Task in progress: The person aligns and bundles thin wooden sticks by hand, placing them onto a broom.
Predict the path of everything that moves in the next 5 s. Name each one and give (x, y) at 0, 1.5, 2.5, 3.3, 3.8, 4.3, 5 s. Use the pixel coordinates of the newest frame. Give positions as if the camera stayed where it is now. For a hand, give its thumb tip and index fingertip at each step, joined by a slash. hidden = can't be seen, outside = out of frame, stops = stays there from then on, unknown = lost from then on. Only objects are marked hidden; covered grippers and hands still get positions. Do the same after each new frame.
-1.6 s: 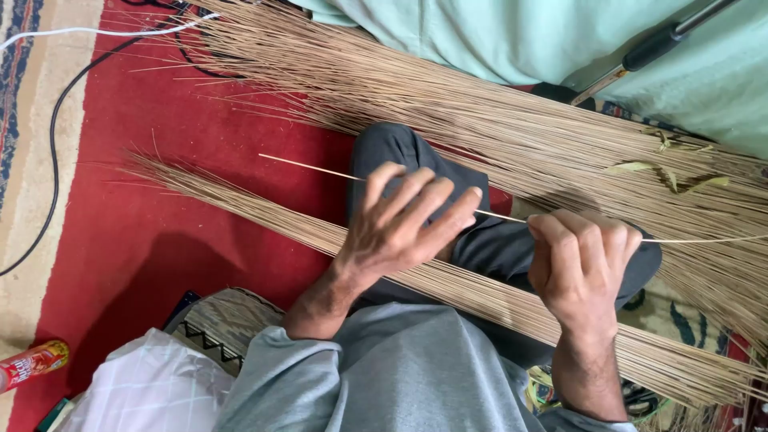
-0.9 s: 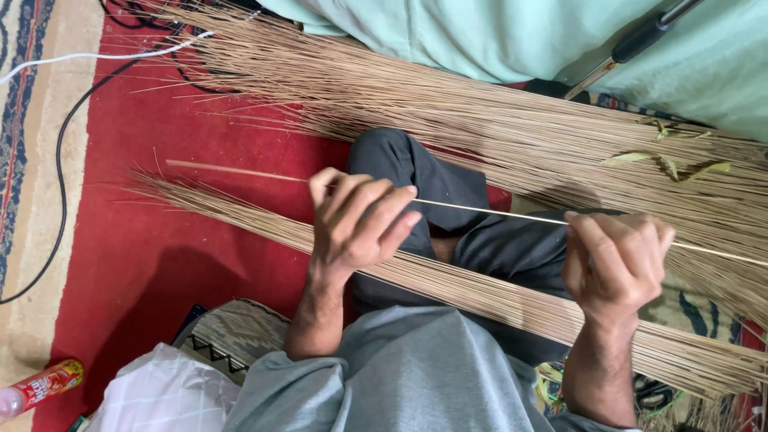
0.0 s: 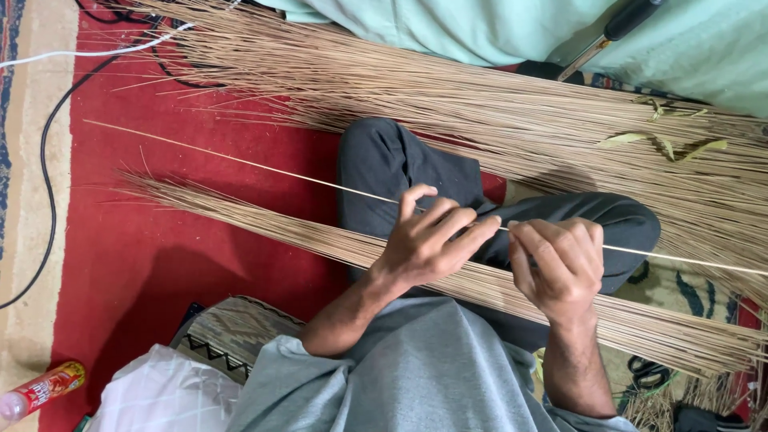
thin wooden stick: (444, 212) (364, 197) (343, 215) (370, 220) (393, 219) (418, 220) (446, 226)
left hand: (477, 219)/(496, 219) (425, 207)/(437, 207) (473, 238)/(472, 224) (468, 239)/(462, 238) (470, 236)/(464, 240) (465, 232)/(466, 236) (464, 230)/(467, 230)
right hand: (521, 228)/(512, 229) (532, 226)/(523, 225) (494, 234)/(488, 231) (517, 251)/(508, 250) (509, 253)/(509, 250) (507, 254)/(509, 248) (524, 245)/(514, 244)

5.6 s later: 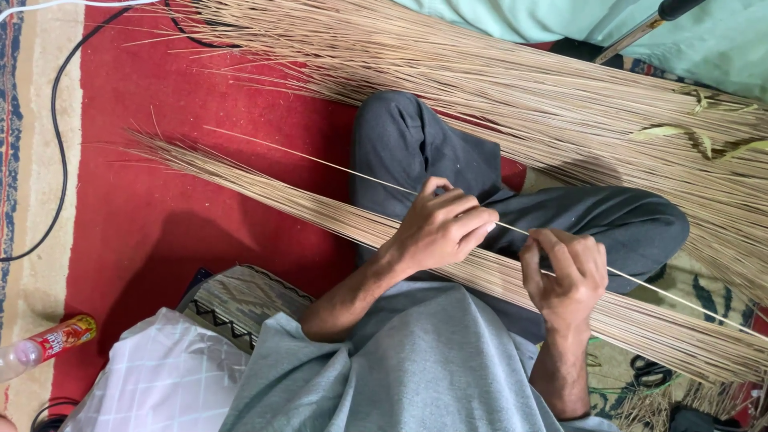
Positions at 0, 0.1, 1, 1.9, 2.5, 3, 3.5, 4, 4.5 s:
thin wooden stick: (498, 223) (498, 218) (515, 230) (497, 231) (557, 247) (590, 261) hidden hidden hidden
left hand: (489, 219)/(490, 220) (478, 211)/(479, 209) (459, 211)/(459, 212) (448, 214)/(441, 219) (418, 213)/(419, 212) (442, 222)/(444, 221) (449, 223)/(462, 206) (485, 95)/(491, 92) (464, 79)/(469, 58)
right hand: (539, 236)/(530, 233) (553, 237)/(546, 233) (538, 240)/(535, 236) (519, 242)/(520, 237) (533, 240)/(534, 237) (538, 245)/(540, 245) (529, 250)/(535, 243) (574, 106)/(571, 87) (582, 87)/(579, 78)

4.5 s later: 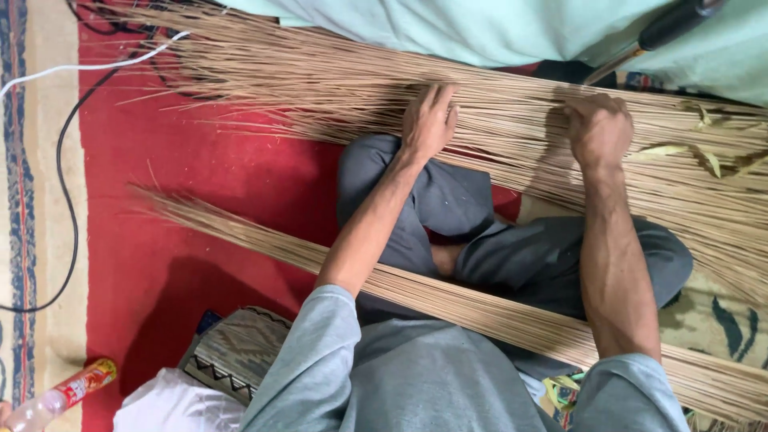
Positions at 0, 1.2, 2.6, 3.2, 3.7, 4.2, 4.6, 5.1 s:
thin wooden stick: hidden hidden hidden (506, 106) (478, 262) (470, 321) (483, 365) (443, 320)
left hand: (452, 106)/(456, 87) (421, 85)/(424, 65) (450, 105)/(459, 84) (442, 105)/(444, 78) (427, 224)/(429, 232) (391, 282)/(409, 307) (421, 322)/(438, 347) (351, 304)/(358, 311)
right hand: (574, 111)/(570, 102) (566, 106)/(560, 97) (529, 129)/(530, 124) (638, 129)/(623, 129) unknown

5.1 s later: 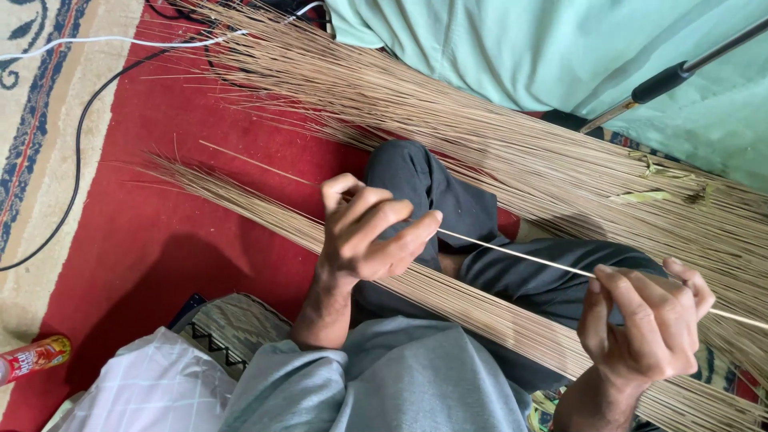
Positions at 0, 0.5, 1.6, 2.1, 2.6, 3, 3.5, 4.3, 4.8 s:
thin wooden stick: (494, 247) (467, 244) (453, 240) (457, 232) (430, 219) (396, 210) (399, 210) (465, 237) (494, 249)
left hand: (427, 215)/(438, 214) (478, 230)/(487, 240) (516, 254)/(524, 259) (506, 258)/(510, 240) (464, 233)/(466, 221) (469, 235)/(477, 234) (439, 223)/(441, 221) (481, 241)/(488, 238) (485, 241)/(492, 241)
right hand: (599, 269)/(600, 276) (574, 270)/(573, 274) (562, 284)/(563, 284) (568, 279)/(567, 276) (589, 278)/(594, 281) (576, 276)/(573, 274) (590, 281)/(594, 278) (552, 277)/(552, 274) (554, 279)/(550, 278)

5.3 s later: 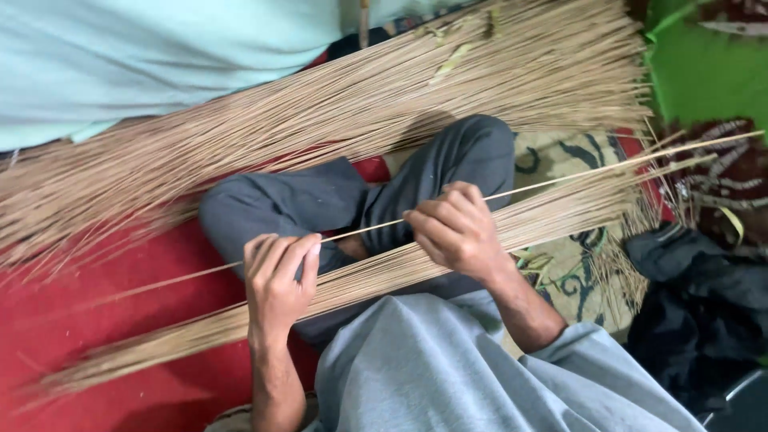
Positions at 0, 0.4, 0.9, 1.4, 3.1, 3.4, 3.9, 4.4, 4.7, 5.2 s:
thin wooden stick: (420, 217) (444, 222) hidden hidden hidden hidden hidden hidden hidden hidden
thin wooden stick: hidden hidden hidden hidden (313, 122) (355, 185) (358, 242) (351, 243) (333, 229) (340, 242)
left hand: (317, 243)/(323, 237) (305, 261)/(308, 243) (336, 277)/(339, 273) (333, 203)/(338, 198) (242, 175)/(242, 154) (244, 227)/(259, 209) (296, 279)/(318, 255) (318, 244)/(313, 241) (254, 259)/(258, 256) (291, 255)/(297, 254)
right hand: (411, 221)/(409, 218) (438, 224)/(438, 217) (422, 249)/(432, 249) (403, 153)/(411, 150) (474, 30)/(467, 9) (384, 146)/(382, 145) (360, 234)/(356, 230) (371, 219)/(363, 222) (423, 173)/(421, 177) (428, 190)/(428, 192)

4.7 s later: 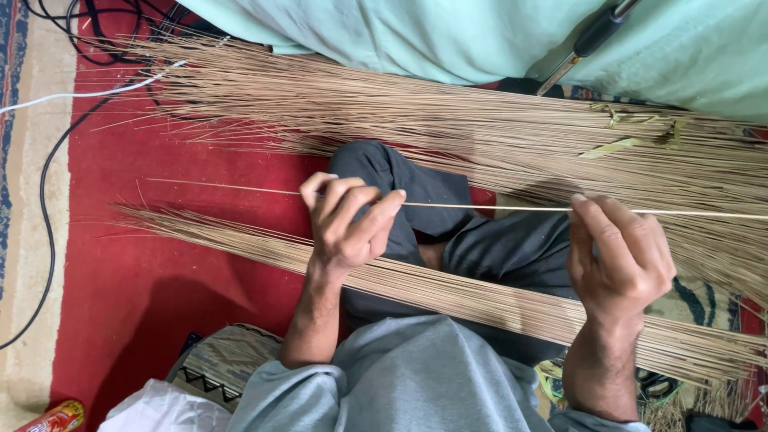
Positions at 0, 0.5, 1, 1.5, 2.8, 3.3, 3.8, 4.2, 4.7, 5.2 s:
thin wooden stick: (474, 206) (470, 221) (443, 223) (428, 216) (349, 212) (364, 205) (393, 214) (406, 220) (439, 224) (467, 226)
left hand: (398, 197)/(408, 195) (428, 209)/(437, 210) (471, 226)/(478, 219) (460, 225)/(468, 212) (465, 228)/(476, 225) (412, 213)/(413, 209) (439, 228)/(438, 218) (450, 228)/(454, 223) (458, 221)/(465, 224) (438, 217)/(442, 219)
right hand: (574, 202)/(574, 202) (568, 218)/(569, 219) (531, 229)/(523, 230) (541, 226)/(533, 230) (499, 243)/(489, 238) (550, 245)/(536, 240) (535, 247)/(521, 245) (520, 247)/(511, 247) (526, 246)/(531, 241) (561, 245)/(568, 241)

